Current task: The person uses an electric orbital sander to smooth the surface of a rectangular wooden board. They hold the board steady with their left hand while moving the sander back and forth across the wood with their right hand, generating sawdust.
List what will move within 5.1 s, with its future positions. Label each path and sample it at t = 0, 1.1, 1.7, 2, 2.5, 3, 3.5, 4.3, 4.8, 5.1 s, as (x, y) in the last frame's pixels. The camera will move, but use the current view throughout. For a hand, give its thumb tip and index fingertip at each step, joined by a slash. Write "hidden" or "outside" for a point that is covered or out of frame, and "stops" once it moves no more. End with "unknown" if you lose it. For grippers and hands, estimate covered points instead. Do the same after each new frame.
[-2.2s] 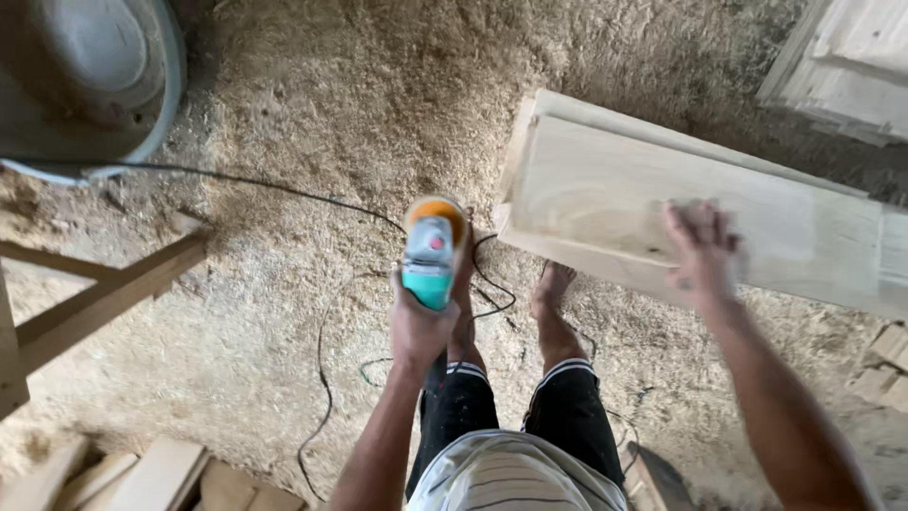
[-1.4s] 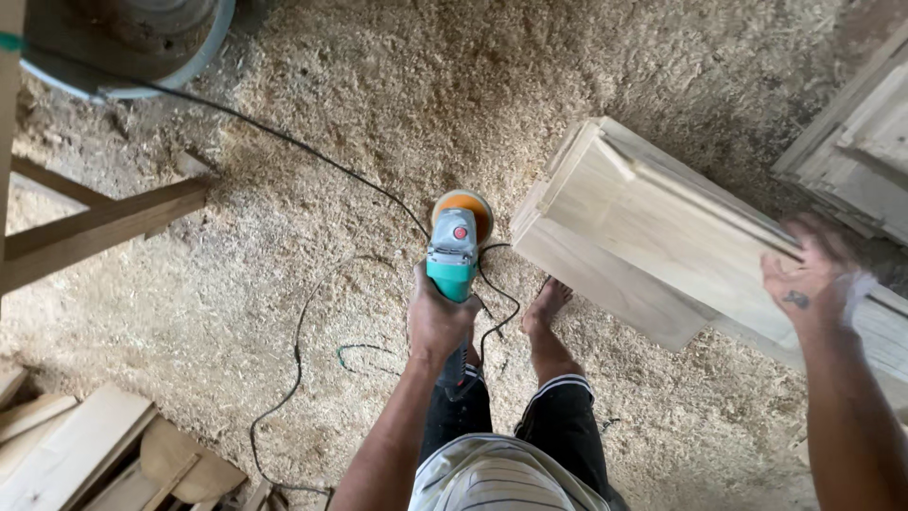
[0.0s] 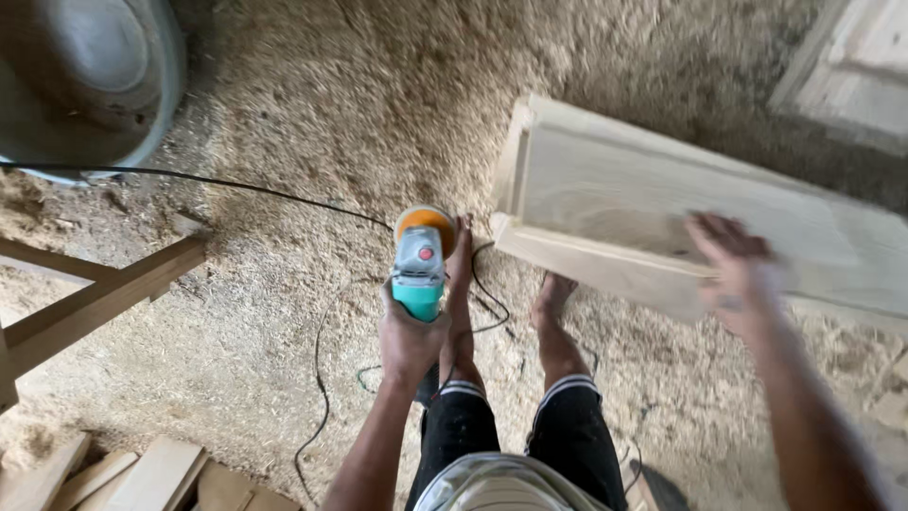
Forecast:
teal and grey electric sander with orange pad: (418, 273) (476, 196) (491, 155) (499, 162) (490, 213) (500, 173) (518, 131) (495, 209) (517, 121) (505, 157)
pale wooden board with arched grain: (702, 234) (701, 205) (692, 209) (691, 214) (690, 200) stops
left hand: (442, 302)/(394, 269) (486, 238)/(446, 197) (495, 195)/(451, 156) (509, 195)/(457, 149) (495, 250)/(459, 209) (501, 224)/(464, 177) (516, 179)/(480, 137) (498, 246)/(467, 205) (521, 166)/(484, 133) (508, 209)/(467, 163)
right hand: (702, 283)/(692, 221) (675, 150)/(718, 161) (670, 151)/(710, 158) (675, 152)/(712, 156) (690, 146)/(722, 153) (689, 145)/(721, 149) (694, 143)/(725, 148) (691, 143)/(723, 147) (691, 145)/(724, 154) (694, 142)/(724, 146)

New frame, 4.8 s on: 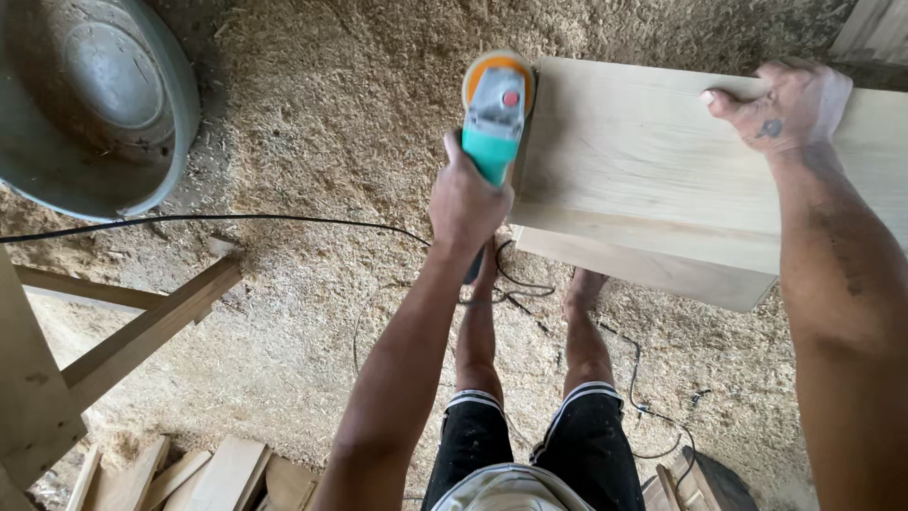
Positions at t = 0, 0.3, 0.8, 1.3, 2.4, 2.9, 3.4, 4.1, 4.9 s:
teal and grey electric sander with orange pad: (494, 122) (484, 164) (494, 128) (482, 232) (384, 274) (388, 266) (474, 213) (495, 235) (375, 261)
pale wooden board with arched grain: (721, 169) (723, 169) (723, 164) (726, 171) (737, 276) (690, 275) (723, 237) (723, 235) (692, 284)
left hand: (502, 173)/(460, 138) (492, 221)/(445, 173) (498, 185)/(452, 142) (486, 272)/(449, 228) (410, 313)/(370, 287) (417, 309)/(377, 281) (481, 258)/(441, 216) (489, 278)/(459, 230) (405, 302)/(363, 275)
right hand: (721, 105)/(765, 112) (722, 104)/(763, 104) (724, 103)/(764, 106) (738, 107)/(775, 109) (726, 262)/(774, 258) (701, 294)/(678, 257) (658, 284)/(664, 245) (676, 277)/(668, 245) (672, 275)/(655, 241)

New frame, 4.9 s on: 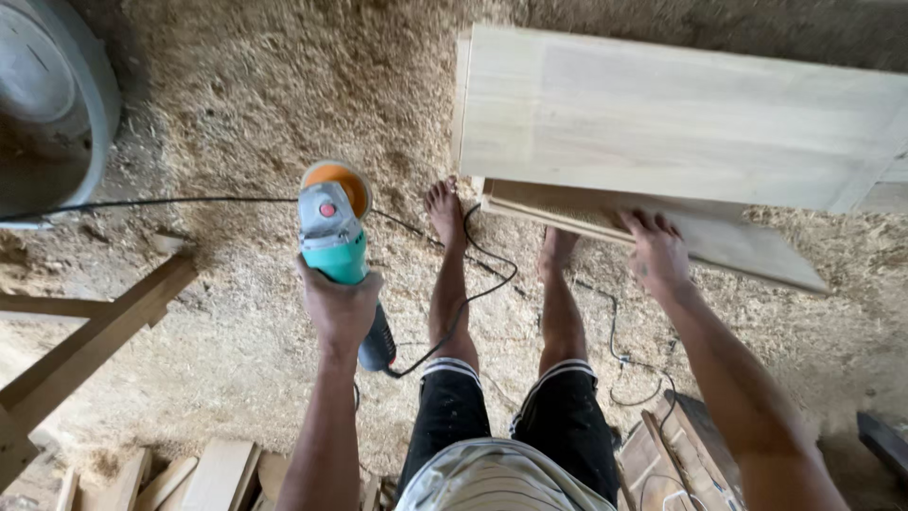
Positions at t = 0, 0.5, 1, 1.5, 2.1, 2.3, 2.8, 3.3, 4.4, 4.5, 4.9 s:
teal and grey electric sander with orange pad: (332, 236) (417, 203) (448, 173) (450, 130) (452, 126) (450, 131) (455, 109) (377, 240) (337, 249) (348, 245) (403, 186)
pale wooden board with arched grain: (653, 231) (601, 228) stops
pale wooden board with grey streaks: (681, 121) (659, 134) (668, 132) (679, 138) (674, 132) (678, 137) (676, 140) (661, 167) (684, 131) (679, 142) (658, 159)
left hand: (369, 276)/(320, 252) (434, 246)/(392, 212) (451, 223)/(407, 174) (457, 176)/(414, 128) (460, 175)/(416, 136) (453, 182)/(412, 137) (449, 166)/(420, 121) (408, 282)/(363, 259) (372, 283)/(332, 267) (379, 279)/(340, 262) (425, 233)/(379, 200)
right hand: (632, 232)/(613, 199) (591, 231)/(626, 174) (639, 164)/(689, 64) (635, 170)/(680, 75) (633, 167)/(681, 71) (632, 163)/(680, 66) (633, 162)/(679, 67) (624, 209)/(658, 118) (727, 140)/(717, 83) (709, 177)/(676, 110) (632, 221)/(635, 172)

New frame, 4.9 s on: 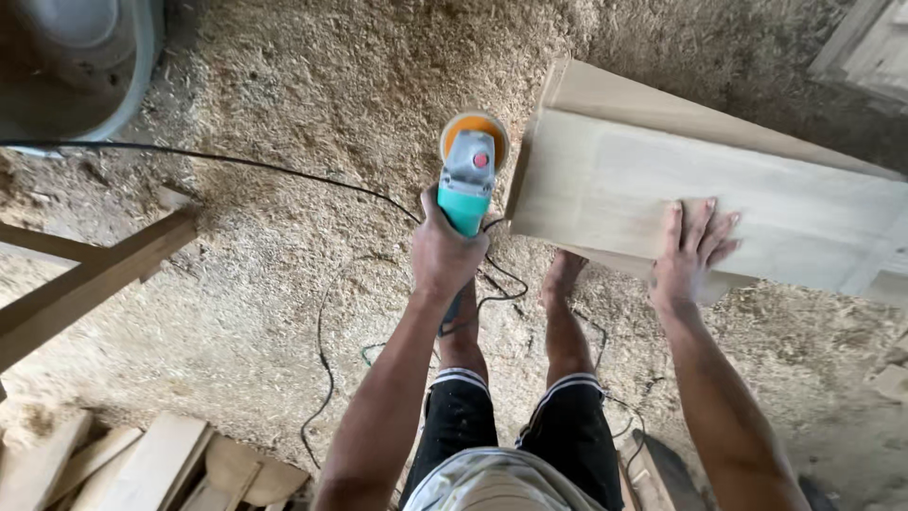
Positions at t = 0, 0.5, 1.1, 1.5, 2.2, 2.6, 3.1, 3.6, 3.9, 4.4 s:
teal and grey electric sander with orange pad: (467, 182) (513, 125) (494, 192) (486, 224) (503, 145) (475, 241) (362, 262) (402, 234) (460, 180) (511, 85)
pale wooden board with grey streaks: (709, 203) (702, 196) (696, 200) (698, 198) (701, 192) (710, 196) (740, 195) (732, 155) (720, 146) (717, 171)
left hand: (479, 232)/(440, 191) (503, 187)/(479, 132) (498, 228)/(455, 186) (496, 258)/(455, 215) (505, 198)/(465, 143) (481, 283)/(444, 242) (391, 299)/(351, 278) (422, 284)/(383, 248) (469, 232)/(432, 184) (499, 148)/(471, 94)
right hand: (660, 258)/(676, 212) (662, 241)/(672, 202) (670, 240)/(667, 201) (664, 237)/(668, 205) (665, 237)/(669, 204) (675, 247)/(677, 199) (760, 200)/(821, 195) (742, 132)/(786, 125) (713, 115)/(763, 93) (698, 133)/(751, 107)

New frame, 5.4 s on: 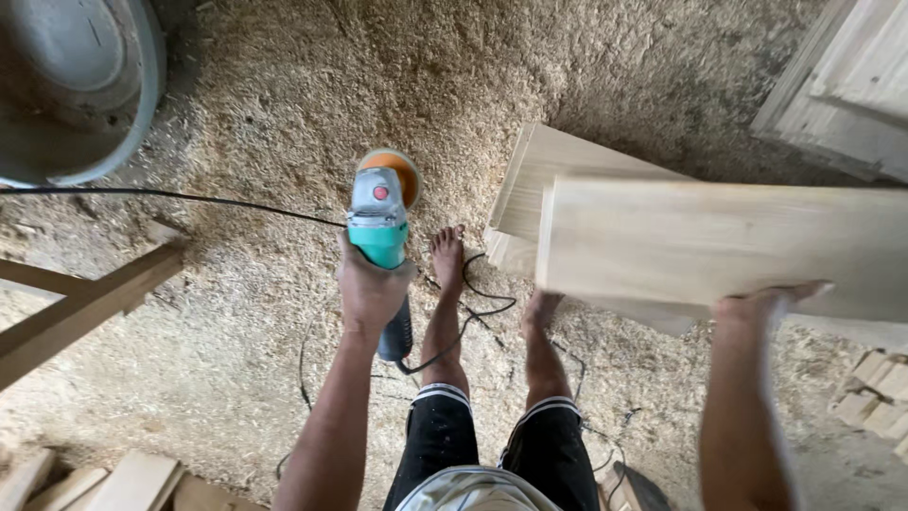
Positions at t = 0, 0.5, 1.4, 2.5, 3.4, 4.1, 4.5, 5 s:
teal and grey electric sander with orange pad: (377, 217) (456, 202) (474, 212) (413, 254) (427, 244) (483, 183) (495, 169) (487, 202)
pale wooden board with grey streaks: (738, 248) (660, 238) (664, 227) (684, 223) (690, 196) (666, 210) stops
left hand: (402, 258)/(363, 229) (471, 240)/(431, 210) (475, 251)/(439, 208) (437, 291)/(384, 256) (441, 284)/(400, 249) (479, 228)/(452, 180) (492, 211)/(460, 156) (497, 232)/(451, 194)
right hand: (789, 220)/(752, 228) (651, 286)/(653, 294) (629, 265)/(617, 224) (658, 285)/(659, 228) (687, 152)/(725, 138) (659, 152)/(680, 165) stops

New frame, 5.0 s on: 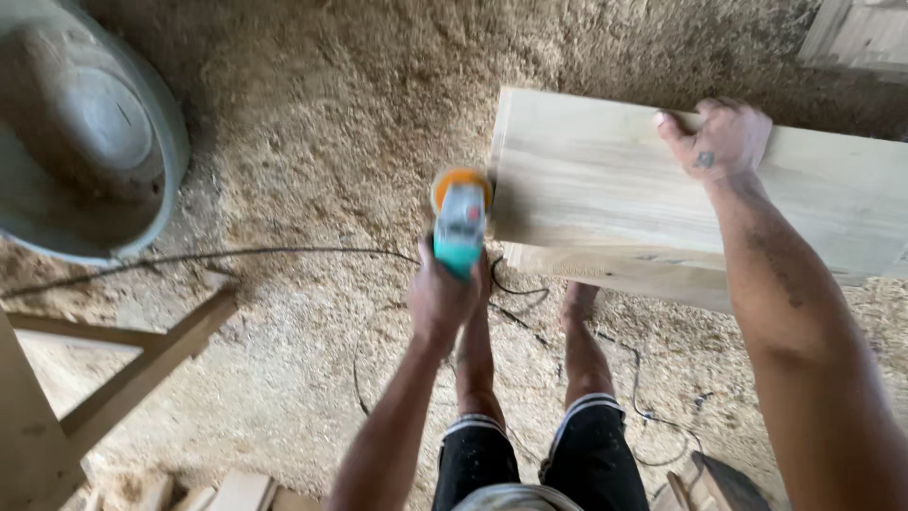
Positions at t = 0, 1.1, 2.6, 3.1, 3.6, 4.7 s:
teal and grey electric sander with orange pad: (460, 229) (465, 234) (366, 313) (367, 302) (387, 282) (491, 197)
pale wooden board with grey streaks: (695, 182) (693, 190) (692, 217) (733, 264) (683, 233) (696, 235)
left hand: (475, 258)/(422, 228) (486, 260)/(437, 237) (397, 341)/(352, 321) (394, 334)/(359, 314) (418, 324)/(381, 302) (490, 251)/(451, 202)
right hand: (665, 118)/(701, 130) (668, 127)/(701, 139) (685, 225)/(749, 210) (702, 268)/(752, 263) (683, 297)/(676, 269) (640, 291)/(646, 251)

